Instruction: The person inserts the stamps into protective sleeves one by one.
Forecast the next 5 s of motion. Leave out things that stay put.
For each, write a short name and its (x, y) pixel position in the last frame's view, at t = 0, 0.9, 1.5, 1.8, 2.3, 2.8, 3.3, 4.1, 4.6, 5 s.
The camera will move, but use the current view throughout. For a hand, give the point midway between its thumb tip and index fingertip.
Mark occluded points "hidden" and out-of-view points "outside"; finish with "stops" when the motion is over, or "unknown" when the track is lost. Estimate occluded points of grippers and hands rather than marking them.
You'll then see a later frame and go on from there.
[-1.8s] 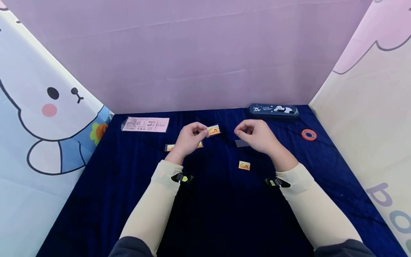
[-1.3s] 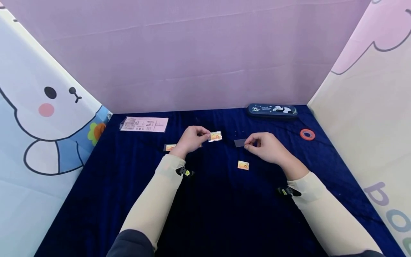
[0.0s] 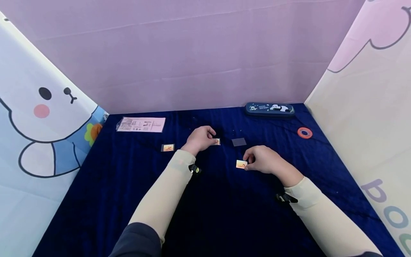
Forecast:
yellow stamp: (241, 164) (252, 159) (259, 152) (260, 149) (259, 139) (248, 132) (242, 124) (234, 117) (233, 119) (230, 120)
clear plastic sleeve: (239, 142) (239, 142) (239, 142) (237, 136) (231, 128) (222, 126) (209, 121) stops
left hand: (215, 138) (233, 141) (235, 143) (234, 139) (229, 130) (219, 125) (207, 122) stops
right hand: (244, 166) (255, 160) (262, 155) (263, 151) (261, 141) (251, 132) (244, 125) (238, 117) (236, 118) (234, 120)

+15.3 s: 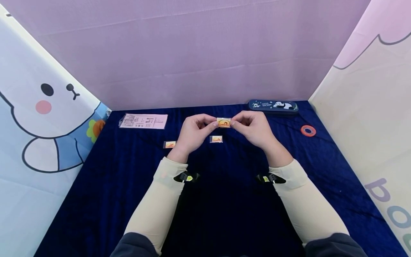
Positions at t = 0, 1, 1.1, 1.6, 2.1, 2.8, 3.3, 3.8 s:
yellow stamp: (223, 123) (223, 122) (223, 122) (225, 127) (231, 132) (235, 139) stops
clear plastic sleeve: (222, 123) (222, 122) (222, 122) (225, 127) (231, 132) (235, 139) stops
left hand: (216, 122) (216, 123) (216, 123) (220, 125) (225, 131) (231, 137) (230, 138) (225, 135)
right hand: (230, 123) (231, 121) (232, 120) (246, 125) (258, 133) (267, 142) stops

